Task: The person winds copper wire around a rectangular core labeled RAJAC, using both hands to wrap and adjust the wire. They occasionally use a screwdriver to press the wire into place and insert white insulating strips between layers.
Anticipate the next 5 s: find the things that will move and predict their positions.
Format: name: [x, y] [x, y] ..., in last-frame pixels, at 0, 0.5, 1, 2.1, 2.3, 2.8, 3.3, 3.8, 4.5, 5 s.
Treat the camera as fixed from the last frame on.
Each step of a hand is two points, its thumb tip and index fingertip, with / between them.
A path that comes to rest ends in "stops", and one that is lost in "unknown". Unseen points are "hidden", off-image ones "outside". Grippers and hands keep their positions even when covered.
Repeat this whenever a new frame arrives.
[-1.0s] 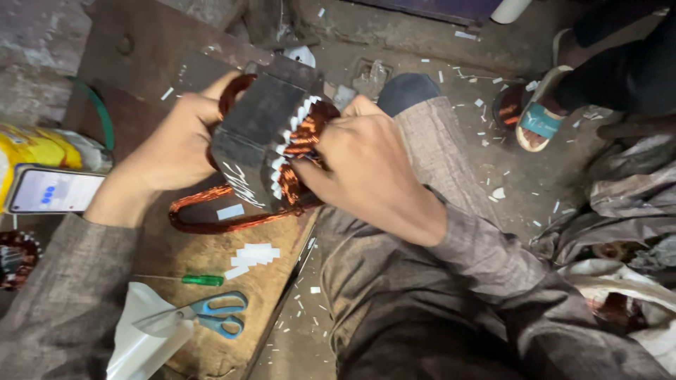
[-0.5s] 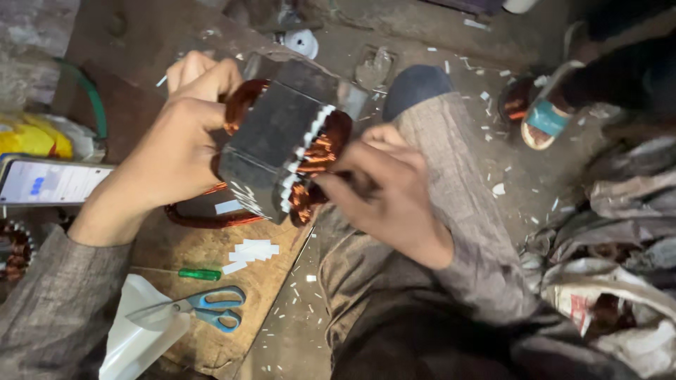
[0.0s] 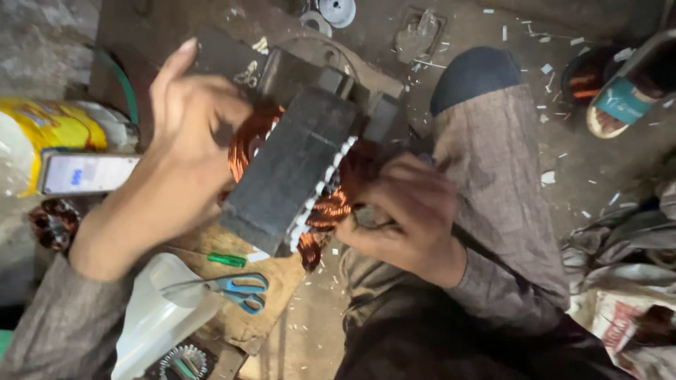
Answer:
left hand: [249, 157]/[255, 142] [243, 160]/[261, 147] [249, 168]/[261, 148] [277, 163]/[278, 141] [261, 155]/[270, 132] [293, 215]/[274, 170] [276, 196]/[254, 170] [307, 174]/[278, 136] [309, 171]/[280, 133] [290, 154]/[269, 156]
right hand: [344, 204]/[355, 195] [340, 202]/[351, 192] [357, 192]/[368, 188] [360, 185]/[370, 188] [358, 186]/[367, 190] [348, 186]/[348, 180] [352, 201]/[377, 209] [339, 216]/[345, 186] [341, 198]/[347, 179] [347, 190]/[352, 194]

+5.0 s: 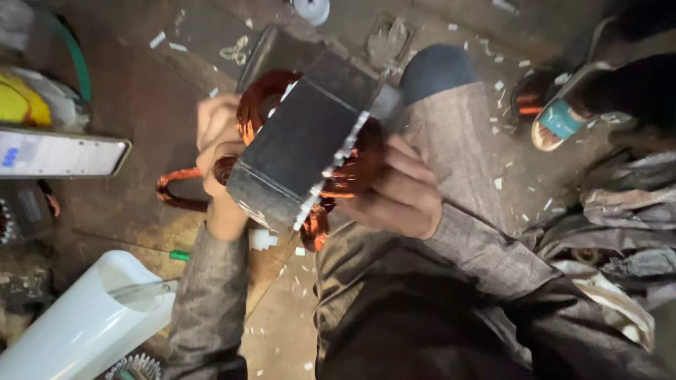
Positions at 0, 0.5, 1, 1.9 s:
small white insulating strip: hidden hidden [306, 236] [376, 262]
left hand: [276, 145]/[252, 146] [205, 248]/[167, 240] [276, 255]/[267, 245] [371, 266]/[347, 253]
right hand: [335, 185]/[343, 188] [336, 287]/[337, 289] [323, 238]/[318, 234] [379, 258]/[381, 251]

